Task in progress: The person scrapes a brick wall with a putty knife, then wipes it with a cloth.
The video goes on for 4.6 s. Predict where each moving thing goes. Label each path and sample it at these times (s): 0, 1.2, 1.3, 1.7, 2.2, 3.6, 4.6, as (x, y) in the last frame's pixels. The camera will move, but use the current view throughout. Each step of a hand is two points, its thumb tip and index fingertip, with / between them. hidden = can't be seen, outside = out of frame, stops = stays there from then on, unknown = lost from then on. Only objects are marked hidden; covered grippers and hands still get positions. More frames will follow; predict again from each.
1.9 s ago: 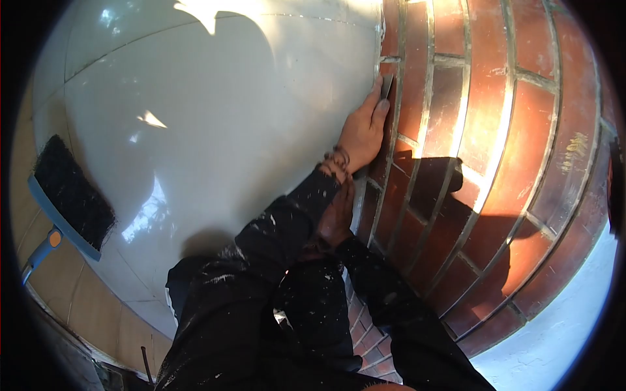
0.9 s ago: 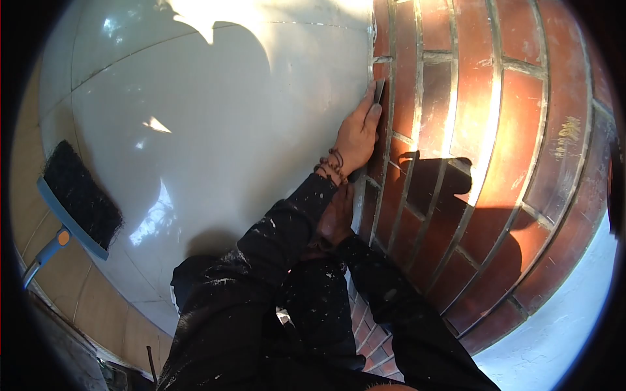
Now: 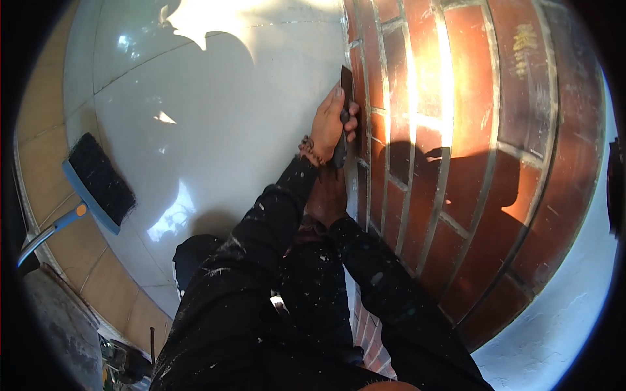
putty knife with blue and black handle: (345, 109) (348, 121) (350, 139) (361, 202) (362, 178) (364, 167) (369, 160)
left hand: (342, 89)/(349, 78) (350, 102)/(354, 90) (352, 110)/(355, 97) (366, 179)/(362, 161) (366, 181)/(359, 160) (363, 173)/(357, 148) (365, 171)/(361, 144)
right hand: (304, 193)/(311, 172) (301, 186)/(302, 159) (298, 184)/(301, 156) (304, 179)/(307, 148) (304, 179)/(307, 148) (303, 191)/(305, 160) (302, 183)/(306, 152)

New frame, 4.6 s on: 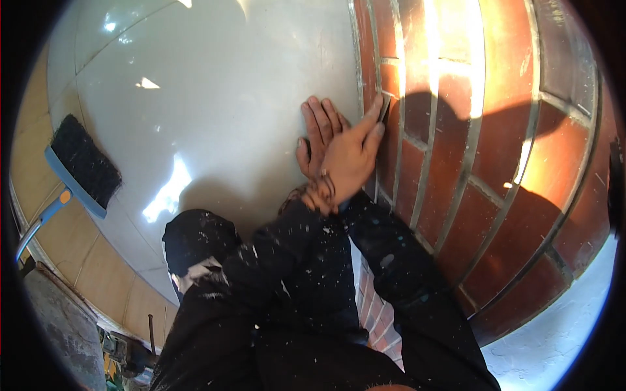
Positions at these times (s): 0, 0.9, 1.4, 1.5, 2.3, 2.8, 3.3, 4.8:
putty knife with blue and black handle: (379, 117) (373, 84) (198, 85) (188, 97) (177, 106) stops
purple cloth: (293, 197) (293, 197) (293, 197) (293, 197) outside (364, 236) outside (341, 292)
left hand: (376, 129)/(371, 98) (369, 101)/(358, 66) (209, 88)/(191, 61) (201, 101)/(173, 72) (225, 182)/(144, 150) (224, 182)/(143, 150) (223, 182)/(144, 149) (234, 174)/(168, 140)
right hand: (302, 145)/(306, 108) (308, 140)/(312, 109) (325, 194)/(336, 166) (338, 211)/(355, 189) outside (353, 237)/(354, 225) (319, 6)/outside (336, 287)/(340, 283)

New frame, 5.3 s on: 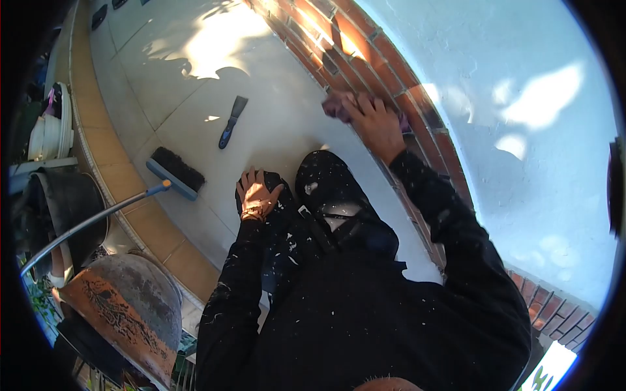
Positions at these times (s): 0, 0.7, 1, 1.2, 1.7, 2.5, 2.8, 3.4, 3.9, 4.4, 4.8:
putty knife with blue and black handle: (233, 121) (233, 121) (233, 121) (233, 121) (233, 121) (231, 121) (282, 111) (373, 211) (405, 168) (398, 137) (404, 143)
purple cloth: (350, 108) (430, 219) (376, 193) (355, 180) (392, 145) (312, 141) stops
left hand: (280, 187)/(257, 169) (333, 179)/(316, 157) (383, 185)/(380, 165) (353, 163)/(355, 156) (387, 129)/(372, 119) (240, 115)/(226, 113) (288, 114)/(284, 112) (340, 174)/(340, 173) (392, 166)/(383, 148) (400, 146)/(393, 126) (403, 147)/(398, 125)
right hand: (363, 122)/(351, 101) (422, 219)/(424, 209) (398, 210)/(398, 182) (451, 194)/(450, 175) (449, 195)/(449, 176) (448, 195)/(450, 174) (446, 194)/(446, 174) (377, 221)/(379, 203) (398, 175)/(397, 164) (396, 148)/(394, 134) (401, 148)/(398, 134)

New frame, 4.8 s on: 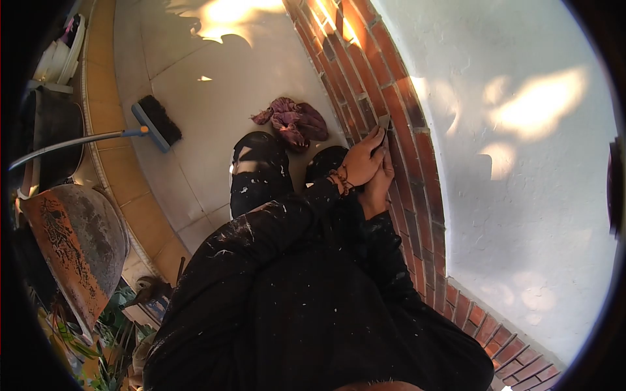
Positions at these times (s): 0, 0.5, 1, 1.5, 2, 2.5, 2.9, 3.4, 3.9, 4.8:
putty knife with blue and black handle: (382, 137) (374, 126) (380, 136) (377, 133) (374, 130) (373, 127) (376, 126) (368, 113) (365, 118) (365, 119)
left hand: (381, 142)/(380, 118) (377, 137)/(376, 115) (387, 141)/(382, 118) (388, 141)/(380, 119) (380, 135)/(375, 115) (379, 134)/(374, 115) (380, 129)/(374, 110) (375, 120)/(370, 101) (374, 122)/(366, 105) (374, 126)/(368, 113)
right hand: (377, 142)/(379, 128) (374, 147)/(373, 134) (425, 177)/(431, 153) unknown

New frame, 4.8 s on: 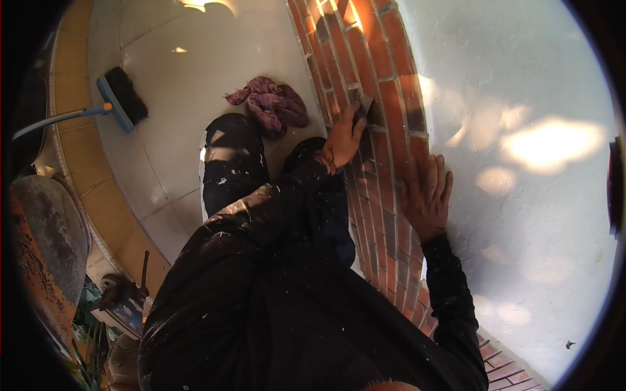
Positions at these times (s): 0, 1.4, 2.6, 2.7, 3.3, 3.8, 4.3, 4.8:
putty knife with blue and black handle: (359, 113) (356, 94) (317, 70) (275, 61) (220, 75) stops
purple cloth: (273, 106) (273, 106) (273, 106) (273, 106) (328, 85) (350, 110) (339, 83) (352, 104)
left hand: (364, 121)/(358, 105) (359, 101)/(355, 86) (320, 74)/(311, 55) (284, 65)/(275, 47) (323, 72)/(318, 73) (371, 109)/(368, 101) (365, 88)/(358, 86) (367, 99)/(355, 92)

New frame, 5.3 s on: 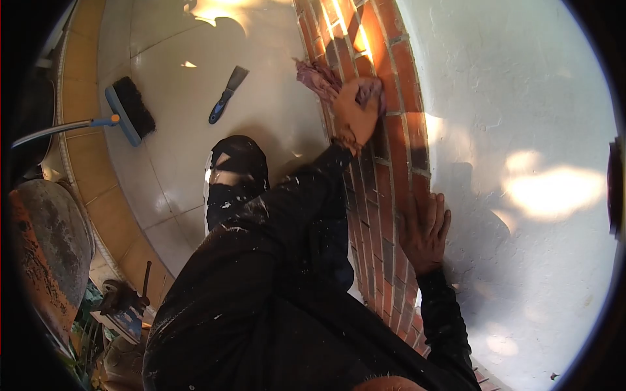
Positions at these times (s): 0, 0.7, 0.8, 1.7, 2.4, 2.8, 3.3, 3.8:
purple cloth: (344, 90) (343, 70) (327, 93) (302, 145) (297, 144) (320, 146) (307, 154) (306, 153)
left hand: (379, 92)/(372, 87) (343, 63)/(338, 60) (348, 70)/(344, 68) (308, 130)/(296, 119) (262, 96)/(250, 84) (322, 124)/(320, 125) (342, 124)/(342, 123) (343, 128)/(341, 124)

